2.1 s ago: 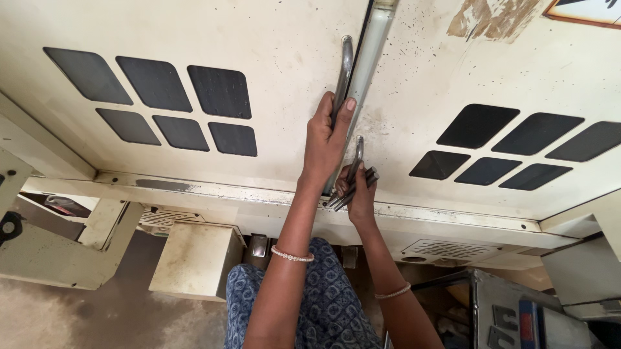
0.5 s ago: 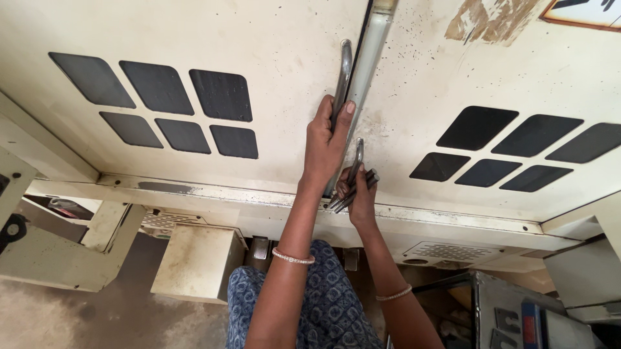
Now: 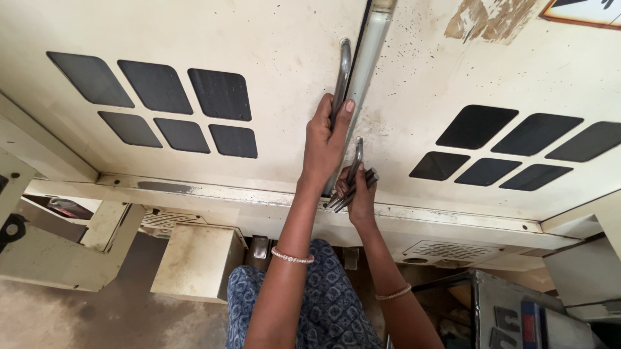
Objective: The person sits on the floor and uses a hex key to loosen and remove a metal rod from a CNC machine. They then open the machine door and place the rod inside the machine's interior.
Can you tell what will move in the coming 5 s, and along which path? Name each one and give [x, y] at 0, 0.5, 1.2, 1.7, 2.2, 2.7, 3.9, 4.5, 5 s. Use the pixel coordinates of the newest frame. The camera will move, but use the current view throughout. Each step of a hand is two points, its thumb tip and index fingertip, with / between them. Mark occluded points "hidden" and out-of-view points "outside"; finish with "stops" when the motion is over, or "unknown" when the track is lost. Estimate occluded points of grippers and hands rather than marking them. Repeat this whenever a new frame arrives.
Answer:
left hand: [351, 102]/[347, 121] [351, 102]/[347, 120] [349, 103]/[347, 118] [350, 103]/[347, 115] [348, 115]/[352, 99] [351, 112]/[350, 114] stops

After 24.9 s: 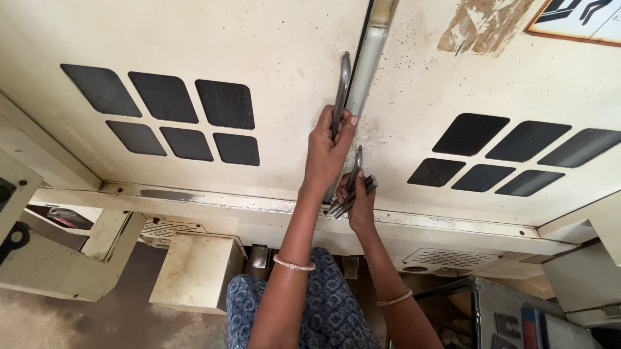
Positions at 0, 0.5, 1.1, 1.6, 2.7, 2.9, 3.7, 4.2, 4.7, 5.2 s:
left hand: [355, 119]/[353, 125] [355, 118]/[351, 125] [354, 118]/[352, 124] [353, 119]/[351, 124] [353, 119]/[349, 123] [345, 128]/[338, 113] [309, 201]/[315, 196] [306, 172]/[312, 171] [307, 205]/[311, 203] [302, 200]/[308, 207]

